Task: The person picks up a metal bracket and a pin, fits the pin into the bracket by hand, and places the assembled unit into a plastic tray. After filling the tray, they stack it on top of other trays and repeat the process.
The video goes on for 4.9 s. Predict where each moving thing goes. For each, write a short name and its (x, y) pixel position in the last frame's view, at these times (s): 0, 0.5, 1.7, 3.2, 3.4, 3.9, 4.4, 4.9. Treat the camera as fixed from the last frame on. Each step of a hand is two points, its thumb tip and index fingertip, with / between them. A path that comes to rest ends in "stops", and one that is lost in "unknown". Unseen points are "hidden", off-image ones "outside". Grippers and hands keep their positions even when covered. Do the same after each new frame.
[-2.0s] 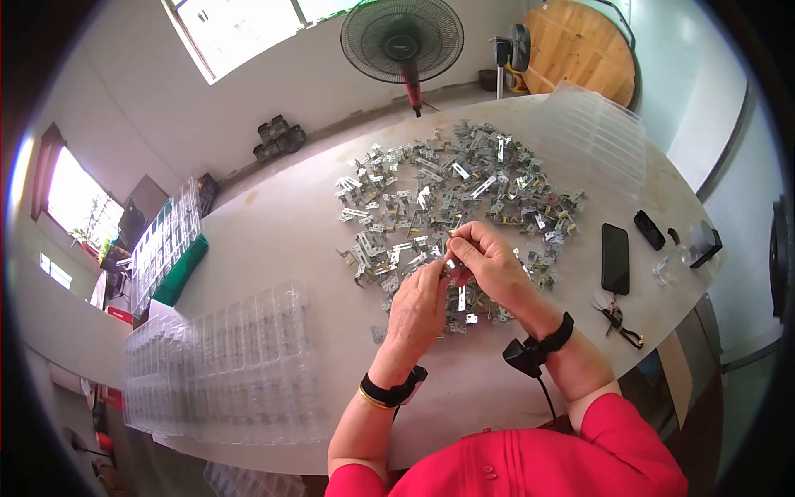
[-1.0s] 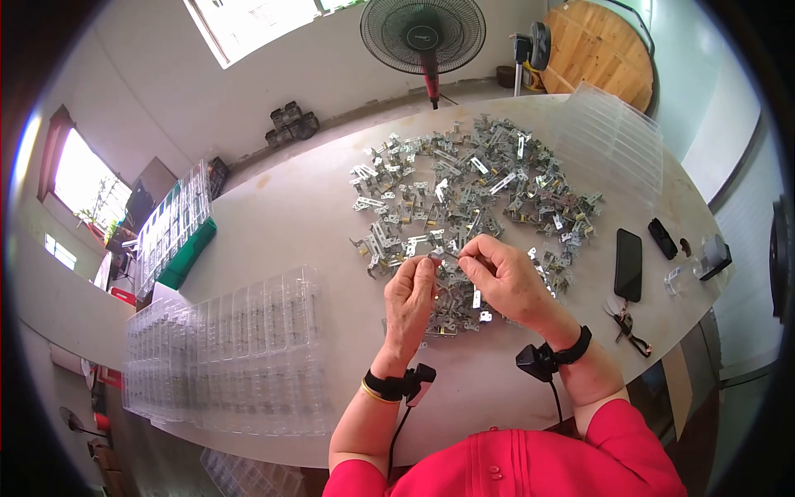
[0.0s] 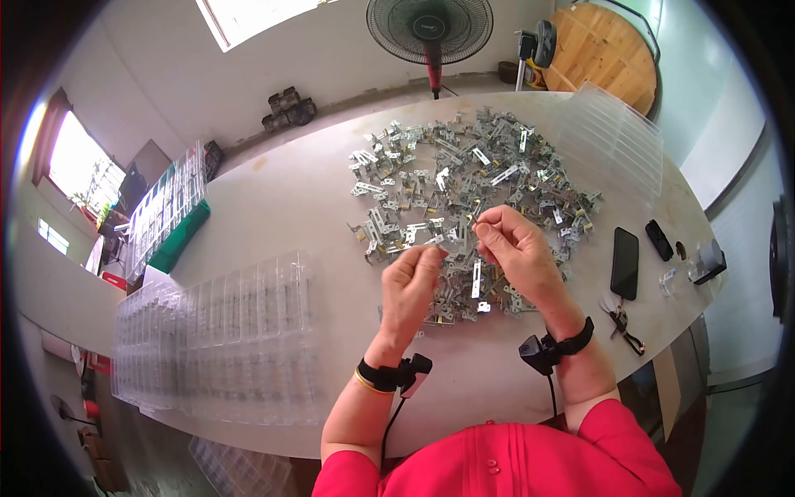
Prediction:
small metal bracket: (455, 250) (437, 246) (457, 255) (440, 246) (442, 247) (451, 255) (457, 259) (440, 245)
thin metal pin: (473, 226) (456, 241) (467, 237) (455, 249) (457, 251) (463, 255) (460, 255) (463, 241)
left hand: (436, 251)/(446, 257) (424, 246)/(442, 253) (452, 262)/(457, 268) (432, 250)/(445, 260) (434, 251)/(445, 262) (444, 258)/(441, 263) (458, 265)/(452, 267) (430, 249)/(444, 261)
right hand: (479, 229)/(477, 231) (467, 247)/(467, 250) (476, 244)/(478, 245) (467, 254)/(466, 258) (468, 257)/(469, 260) (471, 260)/(472, 249) (471, 259)/(471, 258) (475, 249)/(475, 252)

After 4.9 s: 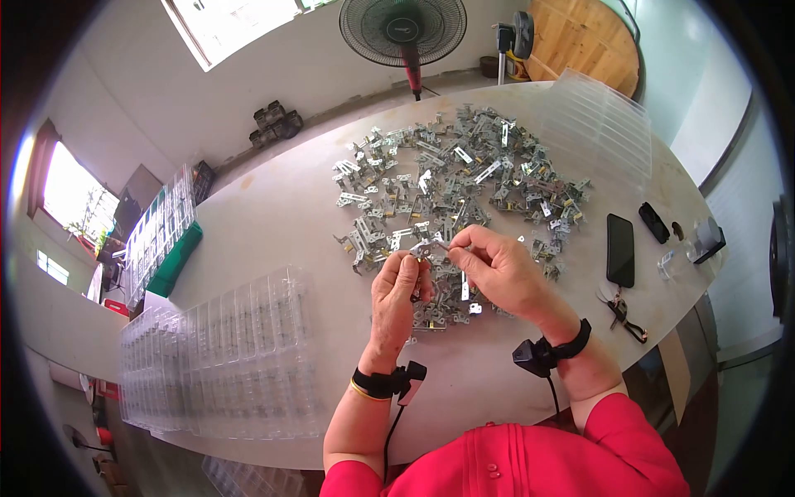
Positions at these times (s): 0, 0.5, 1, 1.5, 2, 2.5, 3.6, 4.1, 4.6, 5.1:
small metal bracket: (421, 251) (421, 253) (445, 266) (452, 271) (443, 265) (455, 256) (434, 251) (435, 260) (455, 258) (464, 260)
thin metal pin: (443, 246) (446, 252) (442, 250) (443, 250) (445, 257) (466, 235) (449, 247) (445, 260) (460, 226) (467, 223)
left hand: (411, 256)/(427, 267) (416, 260)/(425, 269) (442, 274)/(439, 271) (454, 280)/(449, 274) (445, 273)/(436, 264) (441, 273)/(439, 264) (433, 266)/(429, 269) (437, 268)/(434, 270) (448, 273)/(451, 279) (459, 273)/(448, 262)
right hand: (456, 253)/(457, 256) (458, 257)/(460, 259) (456, 252)/(451, 260) (452, 250)/(448, 251) (455, 252)/(456, 260) (475, 232)/(473, 240) (461, 252)/(466, 248) (460, 260)/(464, 259) (472, 230)/(468, 233) (476, 227)/(471, 229)

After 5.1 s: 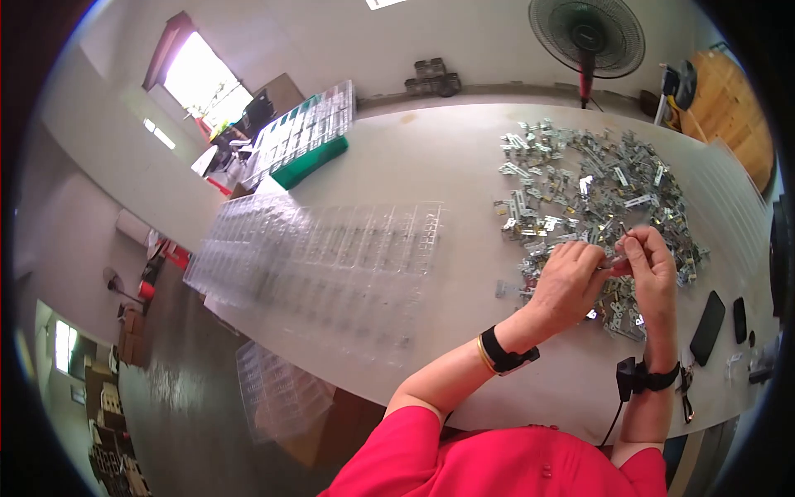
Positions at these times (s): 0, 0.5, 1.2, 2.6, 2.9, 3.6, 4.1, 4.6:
small metal bracket: (611, 262) (435, 231) (287, 214) (284, 228) hidden hidden hidden hidden
thin metal pin: (624, 232) (575, 294) (496, 368) (490, 363) (490, 365) (442, 439) (428, 429) (419, 441)
left hand: (603, 271)/(600, 258) (539, 198)/(529, 193) (294, 221)/(290, 223) (293, 236)/(292, 234) (295, 221)/(294, 221) (456, 119)/(443, 121) (482, 77)/(462, 79) (547, 55)/(508, 44)
right hand: (630, 239)/(624, 239) (624, 261)/(618, 262) (507, 365)/(506, 366) (498, 362)/(499, 367) (499, 361)/(501, 365) (450, 435)/(454, 433) (441, 433)/(440, 429) (429, 441)/(430, 436)

